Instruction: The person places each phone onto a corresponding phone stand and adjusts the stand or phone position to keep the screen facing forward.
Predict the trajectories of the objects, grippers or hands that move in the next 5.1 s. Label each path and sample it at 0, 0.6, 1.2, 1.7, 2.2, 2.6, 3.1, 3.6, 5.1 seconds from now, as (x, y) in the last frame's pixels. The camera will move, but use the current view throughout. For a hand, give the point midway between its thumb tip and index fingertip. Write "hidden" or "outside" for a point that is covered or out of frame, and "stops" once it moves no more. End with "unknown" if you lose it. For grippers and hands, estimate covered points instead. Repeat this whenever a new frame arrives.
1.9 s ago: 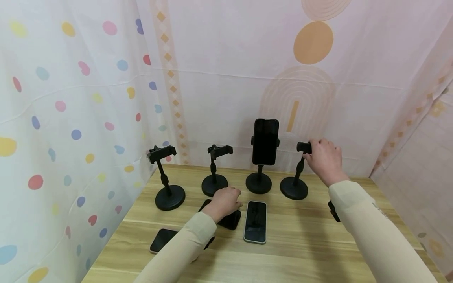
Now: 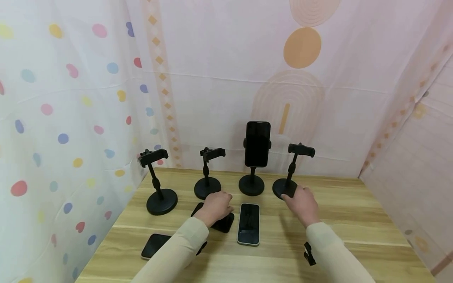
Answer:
white-edged smartphone: (248, 224) (248, 224) (248, 224) (248, 224) (248, 224) (250, 224) (253, 224) (255, 223) (258, 223)
right hand: (279, 191) (256, 208) (242, 221) (239, 221) (238, 223) (238, 227) (243, 231) (244, 231) (250, 229)

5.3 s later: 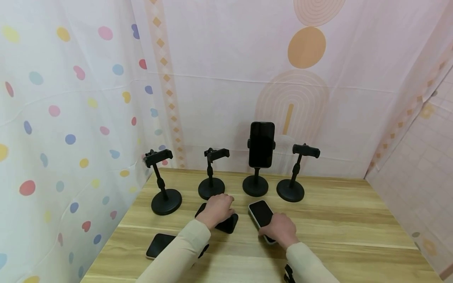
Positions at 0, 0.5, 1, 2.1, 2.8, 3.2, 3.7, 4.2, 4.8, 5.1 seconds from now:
white-edged smartphone: (264, 222) (270, 216) (281, 213) (294, 204) (301, 196) (305, 191) (306, 187) (309, 183) (311, 175) (310, 170)
left hand: (223, 207) (225, 206) (227, 206) (241, 199) (254, 191) (262, 185) (270, 175) (280, 162) (284, 151) (286, 150)
right hand: (256, 229) (262, 220) (270, 219) (278, 210) (288, 199) (291, 194) (292, 190) (294, 187) (295, 179) (296, 175)

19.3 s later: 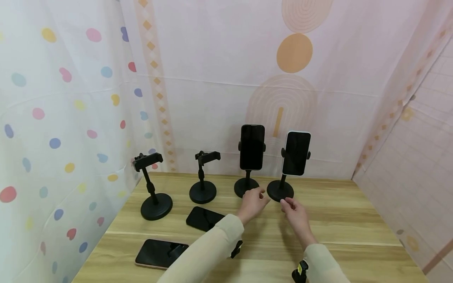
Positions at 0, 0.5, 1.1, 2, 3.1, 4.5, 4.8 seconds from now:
black phone stand: (202, 177) (202, 177) (202, 177) (202, 177) (203, 176) (213, 177) (214, 176)
left hand: (257, 194) (243, 198) (227, 202) (202, 189) (194, 174) (205, 174) (204, 169)
right hand: (273, 198) (264, 210) (261, 217) (263, 228) (262, 230) (261, 235) (260, 235)

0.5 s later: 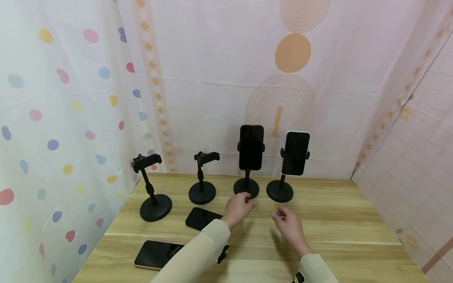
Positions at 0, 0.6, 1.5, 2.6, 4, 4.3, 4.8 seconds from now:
black phone stand: (201, 178) (201, 178) (201, 178) (202, 177) (213, 177) stops
left hand: (242, 198) (227, 203) (201, 190) (194, 175) (204, 174) (203, 170) (202, 159)
right hand: (264, 210) (260, 217) (263, 228) (262, 230) (260, 235) stops

